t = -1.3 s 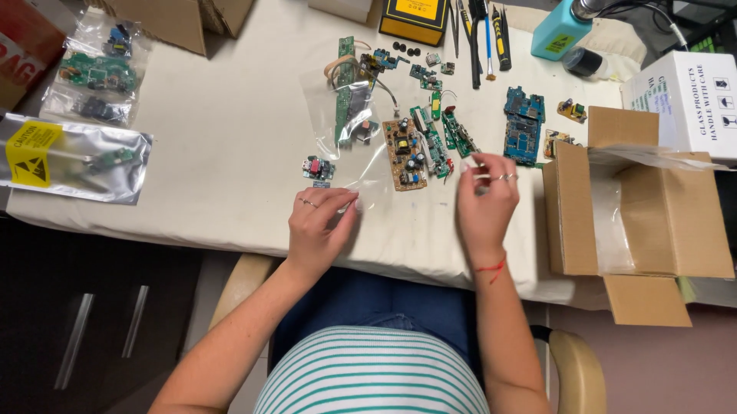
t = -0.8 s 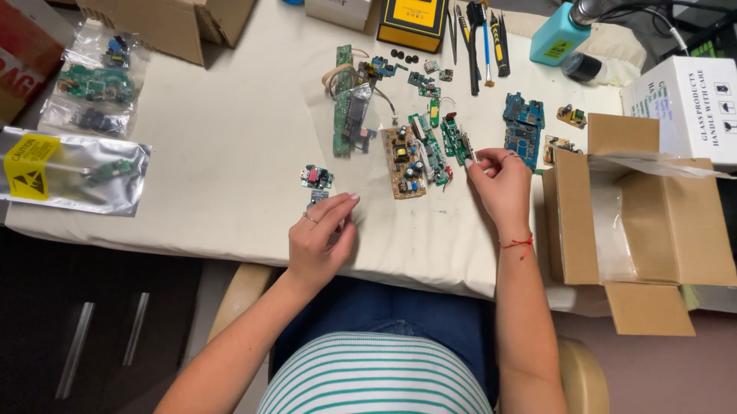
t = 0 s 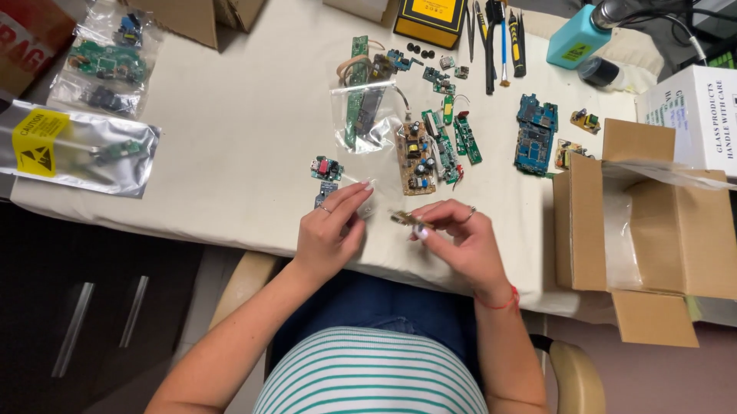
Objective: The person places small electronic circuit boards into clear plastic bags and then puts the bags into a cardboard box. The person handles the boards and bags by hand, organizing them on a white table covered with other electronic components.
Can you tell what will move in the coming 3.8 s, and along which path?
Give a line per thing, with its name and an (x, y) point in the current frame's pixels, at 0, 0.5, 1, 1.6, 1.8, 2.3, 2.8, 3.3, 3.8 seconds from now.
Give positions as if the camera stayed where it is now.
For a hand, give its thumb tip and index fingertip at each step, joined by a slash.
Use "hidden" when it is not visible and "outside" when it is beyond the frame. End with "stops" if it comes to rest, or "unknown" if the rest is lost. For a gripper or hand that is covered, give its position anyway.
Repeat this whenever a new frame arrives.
clear plastic bag: (368, 140) (362, 137) (368, 134) (362, 141) (373, 148) (391, 106) (410, 92) (398, 108) (401, 120)
small narrow circuit board: (410, 221) (385, 221) (378, 208) hidden hidden hidden (356, 169) (359, 179) (370, 160)
left hand: (356, 212)/(374, 193) (353, 214)/(375, 194) (358, 219)/(380, 202) (364, 182)/(398, 176) (366, 170)/(405, 162) (366, 162)/(367, 153) (361, 141)/(356, 145) (348, 130)/(343, 133) (368, 179)/(357, 126)
right hand: (417, 233)/(422, 223) (393, 228)/(400, 231) (387, 211)/(384, 204) (410, 193)/(410, 193) (418, 173)/(421, 179) (418, 100)/(428, 100) (493, 46)/(505, 37) (383, 179)/(389, 173) (409, 154)/(422, 154)

